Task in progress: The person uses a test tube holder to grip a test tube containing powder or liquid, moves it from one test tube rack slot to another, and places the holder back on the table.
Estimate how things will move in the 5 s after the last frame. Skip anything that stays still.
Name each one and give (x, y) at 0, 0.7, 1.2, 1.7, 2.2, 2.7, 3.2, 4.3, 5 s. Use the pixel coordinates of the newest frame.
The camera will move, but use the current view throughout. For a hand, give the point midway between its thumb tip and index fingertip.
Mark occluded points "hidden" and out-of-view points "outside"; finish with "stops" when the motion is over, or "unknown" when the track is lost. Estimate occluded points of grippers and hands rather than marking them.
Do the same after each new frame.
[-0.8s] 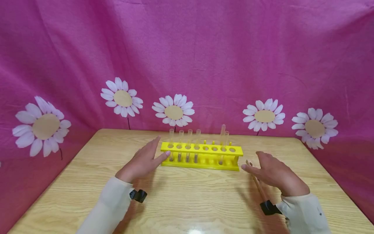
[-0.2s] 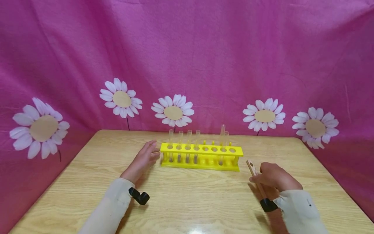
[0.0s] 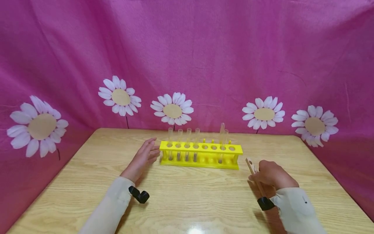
wooden test tube holder: (255, 176) (254, 174) (255, 175) (259, 168) (263, 142) (257, 130) (247, 133) (240, 141) (238, 147)
left hand: (160, 139) (163, 143) stops
right hand: (254, 175) (254, 176) (257, 177) (264, 172) (264, 147) (259, 134) (249, 135) (244, 143) (241, 149)

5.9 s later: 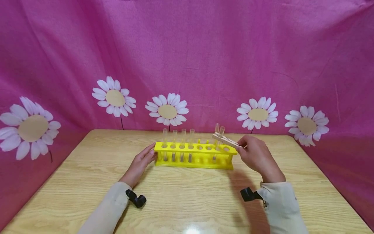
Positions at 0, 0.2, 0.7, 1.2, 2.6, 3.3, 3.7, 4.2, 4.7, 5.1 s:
wooden test tube holder: (233, 144) (234, 140) (240, 134) (247, 133) (244, 146) (241, 147) (242, 147) (244, 141) (248, 135) (254, 137)
glass test tube with dark powder: (219, 144) (219, 140) (223, 131) (231, 131) (228, 145) stops
right hand: (237, 146) (238, 143) (243, 137) (251, 136) (247, 150) (245, 151) (245, 150) (248, 144) (252, 139) (258, 141)

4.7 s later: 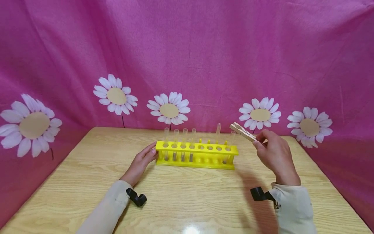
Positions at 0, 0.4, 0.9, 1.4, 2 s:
wooden test tube holder: (250, 136) (256, 138) (257, 147) (254, 160) (253, 169)
right hand: (255, 140) (260, 141) (258, 148) (256, 163) (256, 170)

